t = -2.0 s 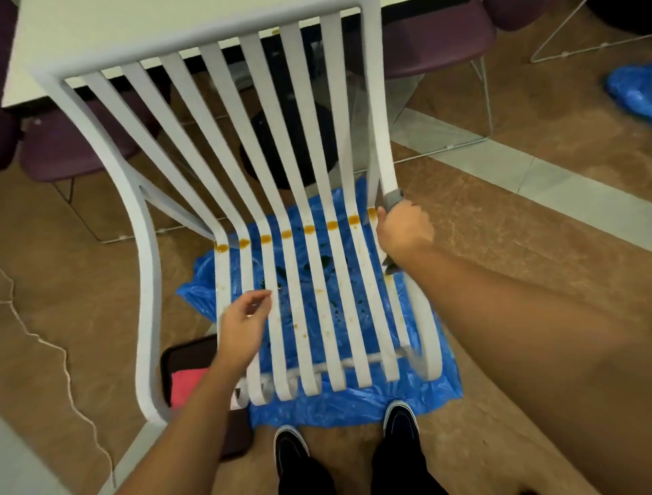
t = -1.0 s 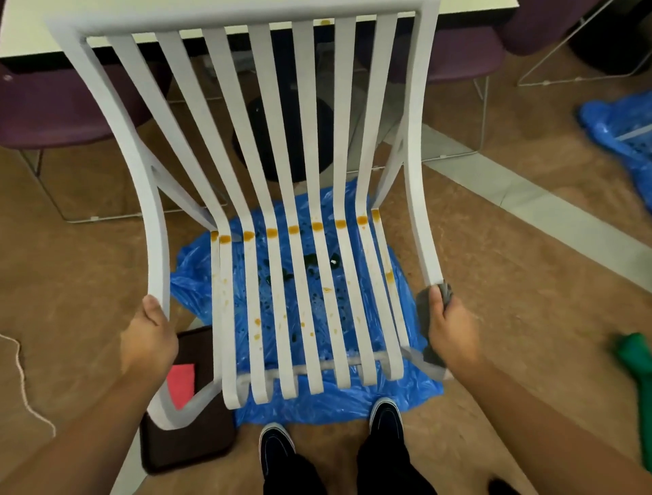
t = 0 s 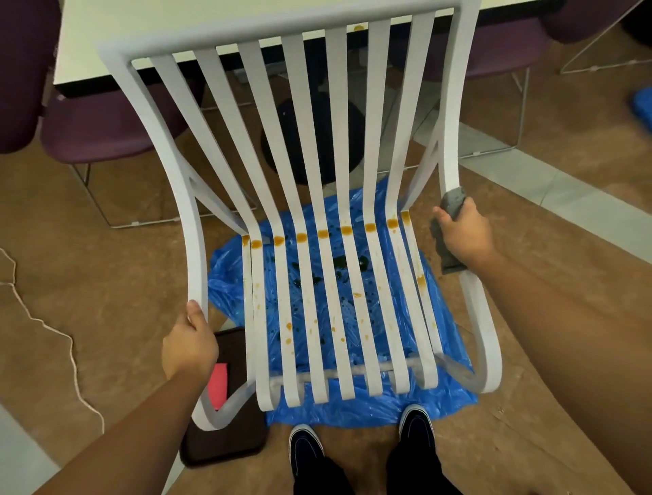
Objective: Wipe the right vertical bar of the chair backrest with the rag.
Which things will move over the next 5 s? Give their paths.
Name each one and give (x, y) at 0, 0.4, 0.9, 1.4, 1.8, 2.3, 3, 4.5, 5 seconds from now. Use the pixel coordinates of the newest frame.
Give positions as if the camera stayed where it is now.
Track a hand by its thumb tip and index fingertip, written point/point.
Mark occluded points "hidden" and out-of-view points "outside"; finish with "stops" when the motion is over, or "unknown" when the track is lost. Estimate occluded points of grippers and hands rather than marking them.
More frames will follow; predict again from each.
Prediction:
gray rag: (449, 225) (468, 297) (447, 215) (446, 198) (455, 243) (474, 303) (468, 314) (460, 281) (476, 333)
left hand: (187, 301)/(194, 316) (195, 297)/(187, 315) (198, 299)/(189, 296) (200, 298)/(190, 297) (199, 300)/(188, 300) (197, 301)/(186, 304) (191, 317)/(195, 338) stops
right hand: (437, 205)/(451, 208) (455, 287)/(468, 294) (432, 192)/(452, 202) (435, 178)/(448, 187) (442, 231)/(456, 237) (460, 293)/(473, 306) (473, 281)/(473, 299) (451, 263)/(463, 274) (473, 324)/(480, 337)

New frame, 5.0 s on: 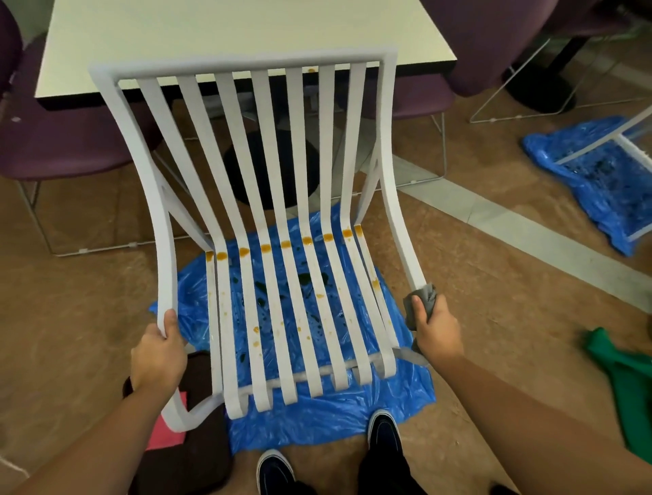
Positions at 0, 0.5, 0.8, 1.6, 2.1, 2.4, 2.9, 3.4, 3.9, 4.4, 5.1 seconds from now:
gray rag: (420, 306) (410, 277) (394, 228) (398, 252) (419, 314) (414, 298) (399, 251) (410, 291) (424, 332) (423, 325) (402, 307)
left hand: (165, 311)/(168, 335) (165, 315)/(169, 341) (165, 317)/(167, 341) (170, 319)/(158, 333) (174, 339)/(164, 329) (175, 338)/(166, 327) (174, 326)/(161, 314) (172, 328)/(160, 312) (173, 371)/(151, 346) (177, 374)/(152, 347) (194, 415)/(193, 404)
right hand: (417, 298)/(424, 311) (403, 264)/(414, 276) (387, 211)/(397, 222) (388, 231)/(399, 240) (414, 298)/(422, 302) (402, 276)/(414, 282) (384, 234)/(398, 219) (398, 281)/(415, 242) (412, 314)/(428, 278) (411, 303)/(425, 275) (405, 309)/(400, 299)

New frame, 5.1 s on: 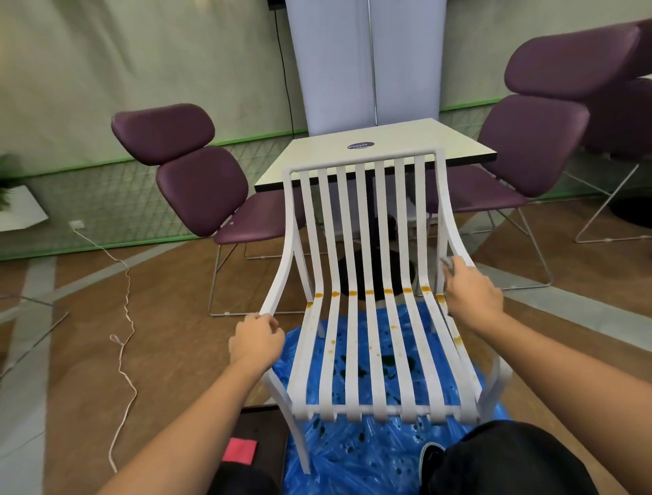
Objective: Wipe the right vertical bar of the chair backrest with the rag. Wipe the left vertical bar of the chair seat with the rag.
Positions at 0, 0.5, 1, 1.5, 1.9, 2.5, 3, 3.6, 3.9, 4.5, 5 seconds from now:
gray rag: (448, 269) (342, 318) (309, 306) (309, 291) (300, 292) (298, 323) (294, 308) (278, 313) (299, 307) (307, 311) (312, 314)
left hand: (277, 327)/(278, 327) (329, 312)/(335, 315) (293, 290)/(299, 289) (295, 284)/(297, 279) (275, 286)/(291, 286) (287, 313)/(293, 311) (289, 300)/(284, 290) (272, 305)/(274, 303) (300, 305)/(300, 302) unknown
right hand: (448, 265)/(448, 268) (345, 278)/(334, 295) (317, 289)/(306, 295) (317, 288)/(315, 279) (312, 286)/(311, 276) (307, 311)/(309, 298) (314, 298)/(310, 296) (344, 358)/(346, 337) (348, 375)/(355, 346) unknown

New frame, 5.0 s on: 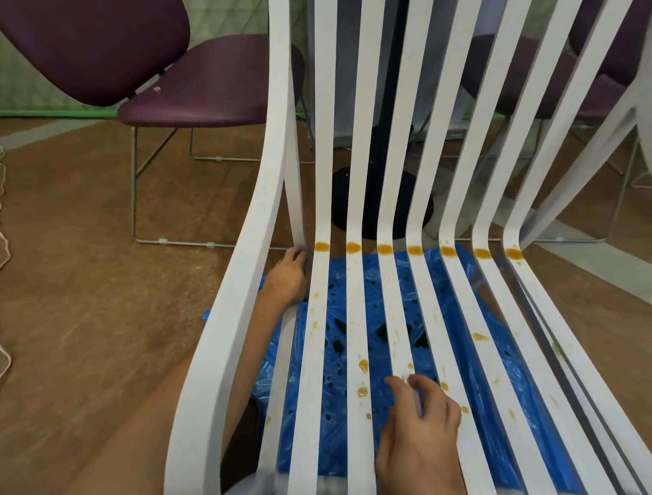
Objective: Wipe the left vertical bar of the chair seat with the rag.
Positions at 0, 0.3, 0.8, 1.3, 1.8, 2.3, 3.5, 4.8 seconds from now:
gray rag: (304, 272) (301, 281) (281, 378) (277, 424) (296, 310) (279, 387) (277, 364) (294, 308)
left hand: (311, 277)/(308, 253) (312, 293)/(311, 271) (295, 394)/(297, 360) (286, 440)/(271, 444) (300, 313)/(306, 305) (287, 413)/(287, 371) (283, 383)/(276, 343) (303, 311)/(307, 304)
right hand: (390, 438)/(384, 383) (388, 439)/(381, 390) (396, 427)/(387, 388) (395, 424)/(389, 384) (384, 425)/(383, 382) (389, 420)/(384, 382) (390, 410)/(384, 376) (389, 411)/(383, 377)

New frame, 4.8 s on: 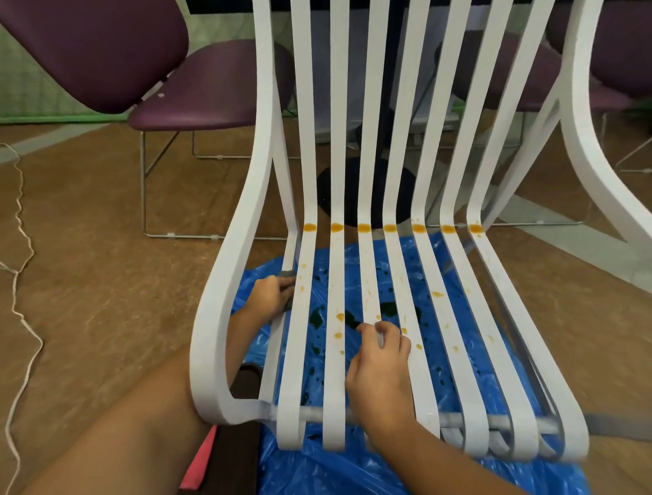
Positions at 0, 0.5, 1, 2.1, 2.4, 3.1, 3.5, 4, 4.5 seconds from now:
gray rag: (287, 286) (278, 333) (238, 342) (394, 336) (382, 306) (438, 339) (398, 371) (356, 245) (319, 221)
left hand: (296, 288)/(299, 282) (286, 341)/(296, 338) (225, 338)/(226, 333) (391, 313)/(380, 304) (376, 287)/(371, 277) (411, 318)/(410, 308) (370, 342)/(377, 327) (246, 278)/(219, 251) (231, 276)/(226, 260)
right hand: (363, 360)/(357, 333) (362, 374)/(358, 337) (371, 357)/(371, 328) (411, 326)/(391, 316) (393, 290)/(383, 283) (460, 321)/(451, 300) (377, 370)/(359, 344) (351, 221)/(353, 220) (311, 232)/(297, 231)

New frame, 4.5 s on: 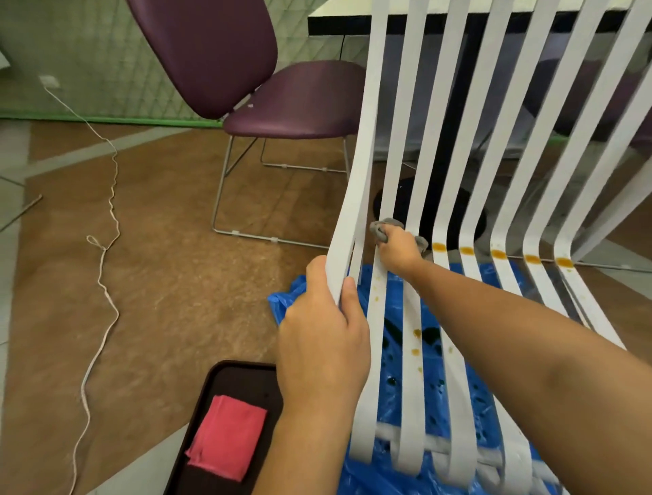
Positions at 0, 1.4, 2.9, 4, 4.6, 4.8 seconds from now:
gray rag: (397, 235) (379, 281) (368, 312) (364, 256) (368, 274) (367, 296)
left hand: (349, 274)/(341, 259) (328, 320)/(314, 289) (327, 284)/(309, 308) (328, 280)/(318, 320) (329, 284)/(314, 318) (329, 283)/(313, 315)
right hand: (388, 245)/(373, 243) (345, 296)/(352, 278) (335, 350)/(343, 310) (358, 273)/(363, 256) (351, 307)/(376, 273) (341, 331)/(374, 289)

